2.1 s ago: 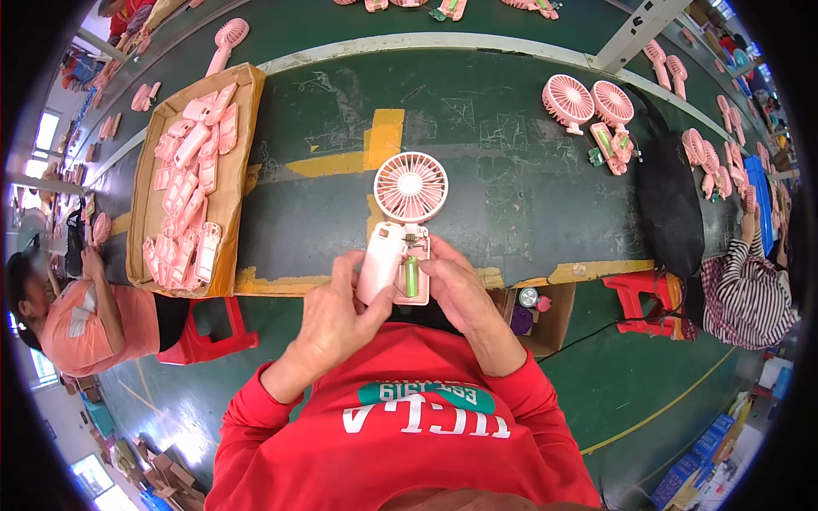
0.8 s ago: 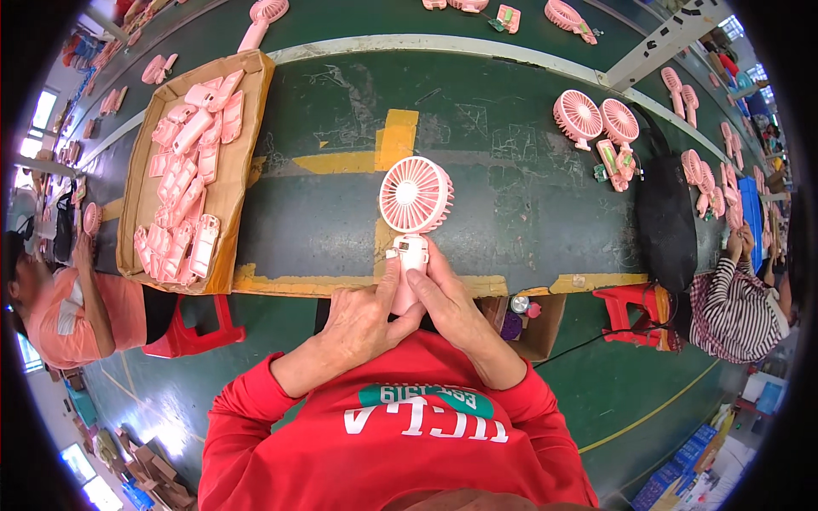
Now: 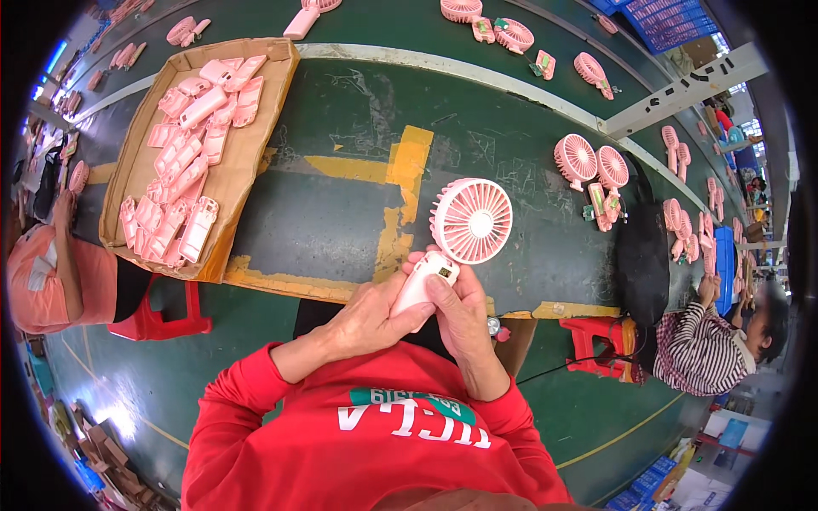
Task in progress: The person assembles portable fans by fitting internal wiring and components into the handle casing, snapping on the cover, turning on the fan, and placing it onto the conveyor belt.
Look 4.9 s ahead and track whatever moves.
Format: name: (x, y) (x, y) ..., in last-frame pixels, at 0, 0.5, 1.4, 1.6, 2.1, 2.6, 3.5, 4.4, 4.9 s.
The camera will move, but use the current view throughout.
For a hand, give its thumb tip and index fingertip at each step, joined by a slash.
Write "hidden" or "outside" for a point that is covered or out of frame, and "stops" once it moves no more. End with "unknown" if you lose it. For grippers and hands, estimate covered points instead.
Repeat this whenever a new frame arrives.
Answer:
pink handheld fan: (456, 243) (453, 233) outside outside outside stops
pink handle cover: (423, 287) (416, 278) outside outside (582, 89) stops
pink handheld fan: (467, 14) (467, 14) (467, 14) (467, 14) (537, 21) outside (402, 218) (412, 256) (413, 252)
left hand: (427, 308)/(414, 288) (424, 298)/(422, 291) (409, 38)/(398, 23) (405, 31)/(397, 13) (527, 42)/(503, 37) (506, 18)/(489, 9) (395, 163)/(412, 153) (394, 215)/(417, 210) (409, 216)/(408, 205)
right hand: (433, 279)/(430, 246) (429, 266)/(428, 244) (426, 198)/(421, 187) (420, 201)/(416, 192) (413, 210)/(411, 196) (469, 184)/(471, 168) (392, 298)/(368, 302) (429, 273)/(411, 274) (406, 287)/(399, 278)

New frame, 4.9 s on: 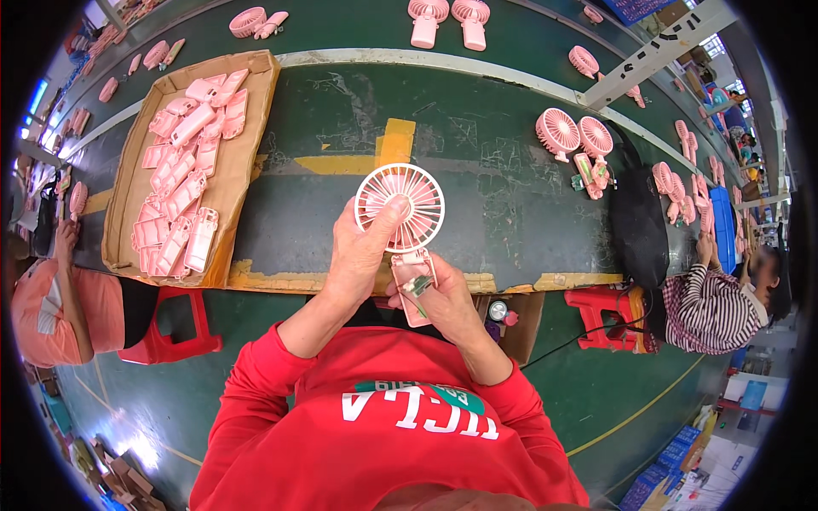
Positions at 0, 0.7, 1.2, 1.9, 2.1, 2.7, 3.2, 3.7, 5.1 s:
pink handheld fan: (404, 233) (418, 215) (419, 216) (420, 216) (421, 216) (418, 216) (417, 213) stops
left hand: (398, 200)/(397, 192) (413, 252)/(415, 236) (404, 247)/(409, 223) (401, 246)/(399, 243) (401, 246)/(398, 242) (401, 256)/(417, 238) (411, 263)/(423, 247) (406, 241)/(414, 230) (414, 255)/(413, 247)
right hand: (404, 272)/(396, 264) (423, 237)/(410, 243) (421, 240)/(407, 242) (437, 230)/(412, 237) (435, 234)/(412, 237) (431, 243)/(411, 242) (418, 260)/(409, 243) (429, 238)/(408, 240) (415, 258)/(407, 241)

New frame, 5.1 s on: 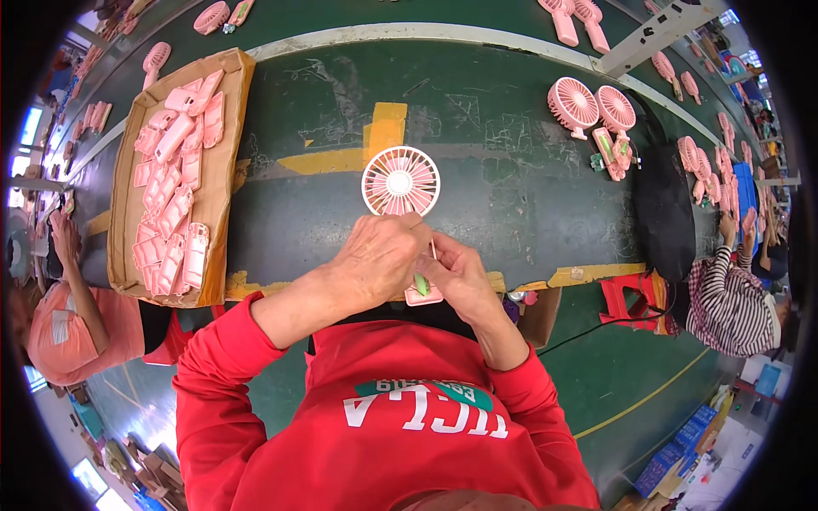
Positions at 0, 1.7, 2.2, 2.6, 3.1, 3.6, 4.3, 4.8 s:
pink handheld fan: (408, 207) (414, 208) (429, 201) (425, 198) (433, 201) (414, 202) (402, 204) (398, 207)
pink handle cover: hidden hidden hidden hidden (337, 238) (339, 244) (395, 258) (396, 261)
left hand: (413, 255)/(411, 247) (412, 268)/(412, 257) (247, 237)/(239, 216) (181, 205)/(180, 204) (335, 249)/(321, 216) (342, 277)/(316, 251) (404, 290)/(371, 240) (405, 293)/(372, 246)
right hand: (415, 257)/(406, 237) (426, 222)/(415, 234) (437, 219)/(424, 225) (438, 215)/(422, 221) (435, 216)/(419, 216) (423, 222)/(406, 222) (417, 254)/(397, 221) (410, 264)/(394, 224)

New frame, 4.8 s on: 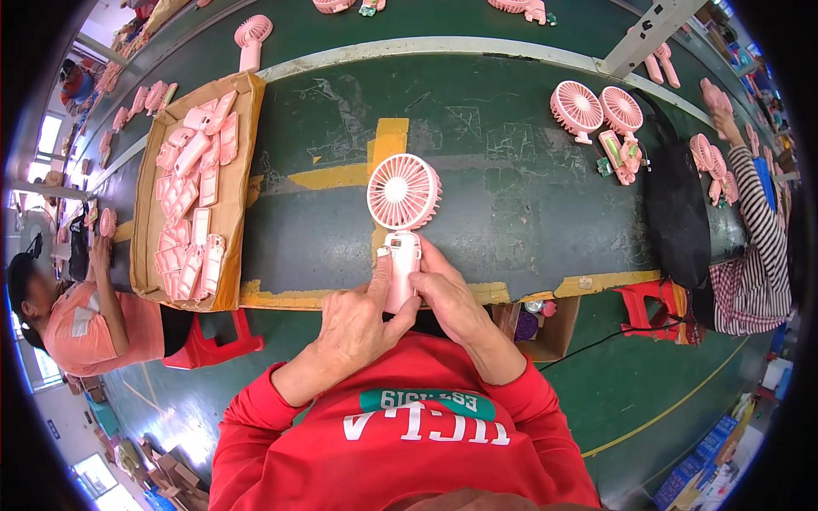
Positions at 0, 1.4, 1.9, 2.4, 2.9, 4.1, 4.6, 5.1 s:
pink handheld fan: (404, 220) (436, 224) (324, 5) outside outside stops
pink handle cover: (401, 272) (403, 277) (323, 32) (353, 27) hidden (345, 17) stops
pink handheld fan: (340, 4) (340, 4) (340, 4) (340, 4) outside (363, 195) (325, 236) (395, 267)
left hand: (410, 303)/(379, 258) (420, 290)/(422, 281) (332, 45)/(323, 44) (370, 4)/(355, 5) outside (363, 126)/(384, 116) (307, 169)/(335, 154) (384, 231)/(387, 201)
right hand: (415, 276)/(401, 237) (423, 261)/(418, 234) (484, 356)/(507, 355) (518, 107)/(546, 100) (537, 107)/(552, 105) (428, 284)/(404, 260) (448, 278)/(425, 268) (418, 295)/(410, 283)

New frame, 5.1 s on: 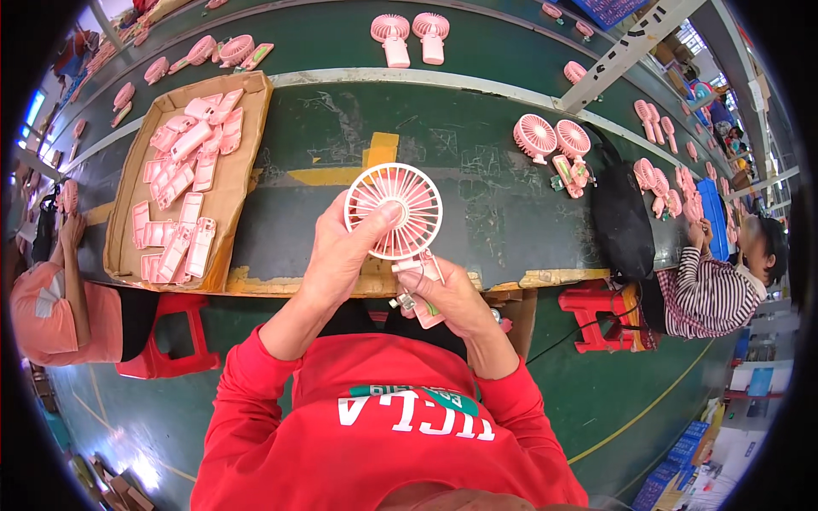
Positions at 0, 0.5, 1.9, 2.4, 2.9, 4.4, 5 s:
left hand: (393, 206)/(389, 190) (396, 213)/(386, 197) (400, 254)/(397, 249) (399, 253)/(396, 250) (396, 257)/(394, 252) (397, 281)/(417, 254) (399, 279)/(416, 255)
right hand: (408, 274)/(397, 269) (408, 269)/(398, 266) (434, 240)/(411, 247) (428, 246)/(407, 248) (427, 248)/(407, 250) (414, 266)/(403, 249) (414, 268)/(404, 248)

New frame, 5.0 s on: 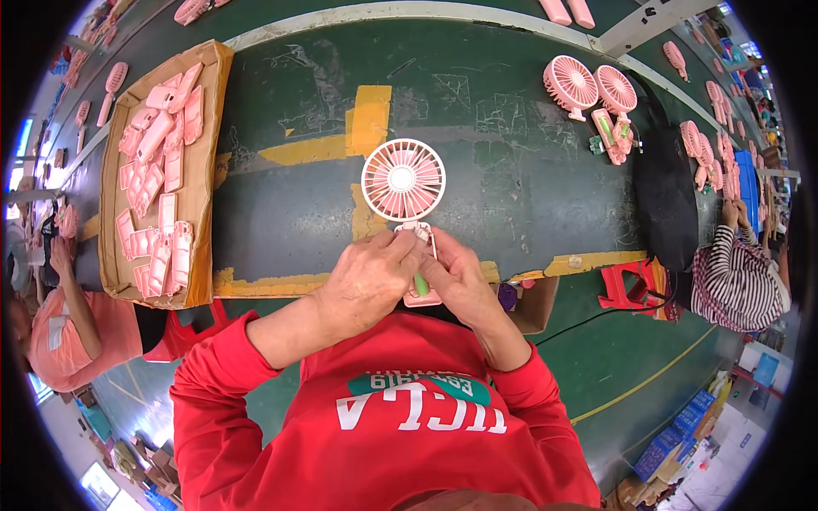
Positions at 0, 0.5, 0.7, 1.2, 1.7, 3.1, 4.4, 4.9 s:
pink handheld fan: (409, 210) (415, 202) (418, 204) (423, 205) (429, 201) (422, 200) (410, 207) (430, 204)
pink handle cover: hidden hidden hidden hidden hidden (342, 233) (407, 260) (412, 258)
left hand: (401, 271)/(422, 242) (408, 249)/(419, 223) (391, 256)/(404, 237) (405, 267)/(407, 256) (409, 264)/(399, 268) (339, 264)/(315, 235) (411, 296)/(384, 243) (420, 287)/(391, 254)
right hand: (421, 255)/(409, 228) (426, 225)/(411, 227) (428, 222)/(411, 222) (431, 222)/(418, 222) (435, 222)/(424, 216) (430, 223)/(411, 218) (414, 259)/(398, 220) (423, 245)/(409, 222)

